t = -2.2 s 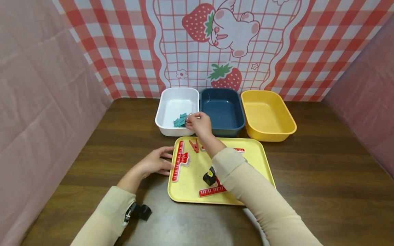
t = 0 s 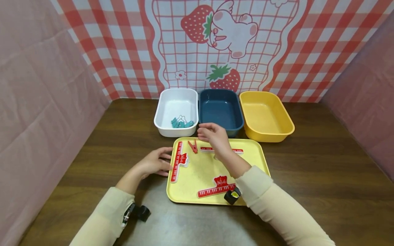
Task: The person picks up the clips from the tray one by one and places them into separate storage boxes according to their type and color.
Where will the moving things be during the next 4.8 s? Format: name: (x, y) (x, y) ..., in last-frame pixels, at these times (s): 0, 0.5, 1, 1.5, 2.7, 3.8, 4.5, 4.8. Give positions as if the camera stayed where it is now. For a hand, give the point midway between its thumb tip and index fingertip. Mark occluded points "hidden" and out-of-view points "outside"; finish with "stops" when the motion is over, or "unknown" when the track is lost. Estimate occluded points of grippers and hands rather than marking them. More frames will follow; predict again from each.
right hand: (204, 127) (208, 131) (211, 136) (216, 142) (224, 152) (226, 151) (228, 150) (232, 149)

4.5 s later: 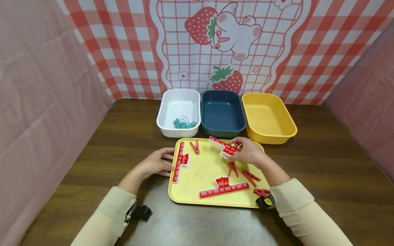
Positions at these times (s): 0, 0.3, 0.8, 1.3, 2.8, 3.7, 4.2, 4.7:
red piano-key music clip: (227, 147) (230, 146) (237, 142) (247, 138) (267, 117) (258, 123) stops
right hand: (231, 151) (234, 150) (241, 147) (249, 143) (269, 120) (269, 112) (270, 111) (269, 115)

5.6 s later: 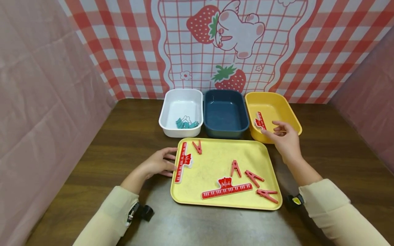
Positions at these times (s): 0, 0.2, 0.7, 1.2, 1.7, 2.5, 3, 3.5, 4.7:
red piano-key music clip: (227, 188) (227, 188) (227, 188) (227, 188) (227, 188) (227, 188) (226, 187) (226, 183) (232, 167)
right hand: (270, 126) (267, 130) (260, 141) (244, 158) (234, 176) (230, 186) (231, 185) (231, 182) (238, 168)

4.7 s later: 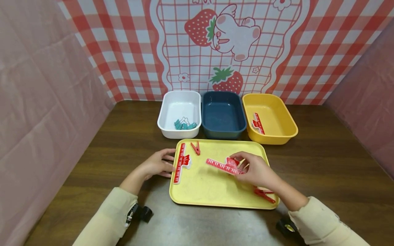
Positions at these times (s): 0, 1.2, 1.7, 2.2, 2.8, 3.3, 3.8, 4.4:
red piano-key music clip: (230, 167) (245, 145) (253, 139) (259, 138) (265, 134) (270, 130) (273, 126) (275, 121)
right hand: (235, 168) (252, 147) (260, 141) (266, 139) (271, 134) (276, 130) (279, 126) (279, 119)

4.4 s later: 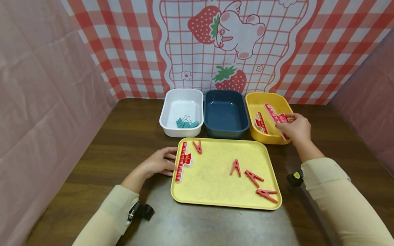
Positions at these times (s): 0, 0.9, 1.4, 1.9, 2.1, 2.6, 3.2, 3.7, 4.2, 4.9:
red piano-key music clip: (279, 121) (267, 123) (274, 123) stops
right hand: (283, 119) (282, 115) (286, 115) (287, 117) (287, 119) (286, 122) (281, 123) (270, 122) (256, 122) (236, 124)

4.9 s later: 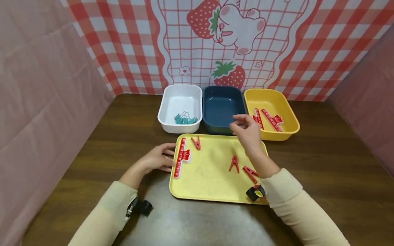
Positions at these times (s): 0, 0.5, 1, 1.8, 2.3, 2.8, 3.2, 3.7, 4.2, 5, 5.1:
red piano-key music clip: (182, 156) (182, 156) (182, 156) (182, 156) (182, 156) (185, 155) (186, 156) (193, 151) (201, 149) (210, 149) (212, 150)
right hand: (235, 121) (222, 125) (209, 132) (191, 150) (190, 156) (192, 154) (193, 154) (200, 151) (208, 149) (218, 149) (221, 149)

